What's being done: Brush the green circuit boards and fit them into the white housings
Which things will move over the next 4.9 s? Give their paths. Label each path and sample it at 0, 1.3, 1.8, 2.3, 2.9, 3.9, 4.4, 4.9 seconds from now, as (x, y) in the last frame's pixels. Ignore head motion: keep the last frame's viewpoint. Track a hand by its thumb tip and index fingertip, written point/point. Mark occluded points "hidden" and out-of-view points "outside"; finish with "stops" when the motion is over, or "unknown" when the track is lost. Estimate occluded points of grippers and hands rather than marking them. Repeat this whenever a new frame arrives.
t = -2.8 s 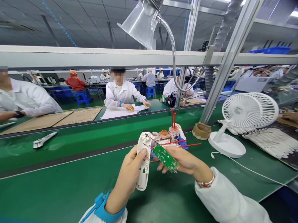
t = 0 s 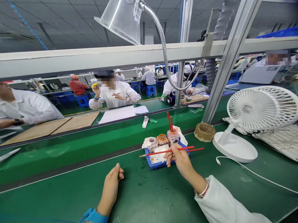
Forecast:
red-handled brush: (167, 152) (170, 165) (168, 160) (160, 165) (173, 165) hidden hidden hidden
white housing with wired green circuit board: (196, 107) (196, 107) (196, 107) (196, 107) (196, 107) (196, 107) (178, 108) (176, 108)
right hand: (171, 145)/(169, 151) (174, 166)/(166, 162) (178, 164)/(172, 160) (176, 169)/(169, 166) (178, 166)/(170, 162) unknown

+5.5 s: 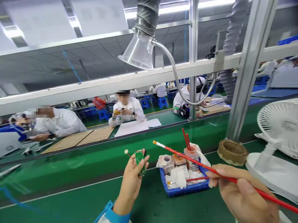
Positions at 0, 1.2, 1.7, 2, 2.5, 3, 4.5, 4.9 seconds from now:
red-handled brush: (221, 175) hidden hidden hidden (181, 183) (168, 171) (173, 166) (172, 168)
white housing with wired green circuit board: (140, 161) (131, 186) (132, 187) (129, 184) (145, 187) (160, 185) (152, 188) (150, 188)
left hand: (144, 159)/(141, 151) (142, 178)/(138, 164) (143, 176)/(140, 164) (140, 174)/(139, 162) (145, 177)/(150, 161) (156, 191)/(160, 171) (154, 178)/(155, 164) (152, 177)/(154, 164)

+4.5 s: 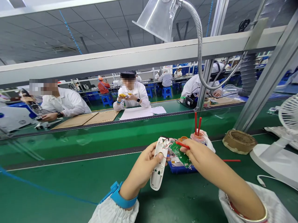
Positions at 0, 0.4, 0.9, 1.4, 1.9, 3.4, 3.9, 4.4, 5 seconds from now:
red-handled brush: (183, 146) (183, 147) (197, 152) (217, 146) (189, 156) (194, 198) (190, 191) (188, 195) (189, 194)
white housing with wired green circuit board: (164, 160) (163, 160) (144, 142) (143, 144) (140, 142) (161, 135) (161, 135) (161, 135) hidden
left hand: (165, 153)/(165, 142) (163, 152)/(164, 142) (143, 141)/(140, 132) (139, 137)/(138, 135) (134, 136)/(136, 135) (121, 174)/(122, 165) (123, 164)/(126, 160) (128, 159)/(130, 156) (147, 164)/(140, 153)
right hand: (184, 147)/(178, 149) (184, 148)/(179, 152) (190, 154)/(180, 148) (232, 123)/(221, 132) (198, 144)/(199, 149) (194, 173)/(196, 180) (194, 173)/(196, 180) (197, 171)/(198, 179) (198, 174)/(199, 178)

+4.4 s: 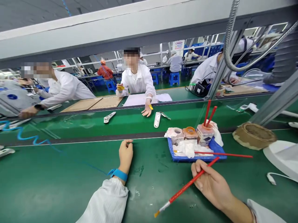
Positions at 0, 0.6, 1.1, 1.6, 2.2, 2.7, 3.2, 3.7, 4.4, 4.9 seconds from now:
red-handled brush: (188, 186) (189, 184) (191, 182) (194, 180) (192, 182) (189, 183) (190, 184) (192, 180) (202, 172) hidden
left hand: (130, 145)/(131, 142) (148, 151)/(140, 142) (150, 151)/(150, 142) (149, 151)/(149, 140) (151, 166)/(158, 164) (150, 147)/(156, 159) (154, 150)/(155, 147) (150, 145)/(153, 148) (145, 148)/(147, 140) (149, 146)/(149, 153)

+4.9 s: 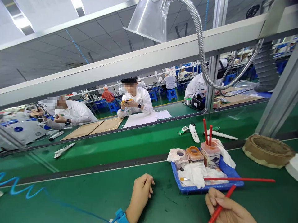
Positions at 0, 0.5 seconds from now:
left hand: (151, 174)/(153, 184) (147, 145)/(150, 142)

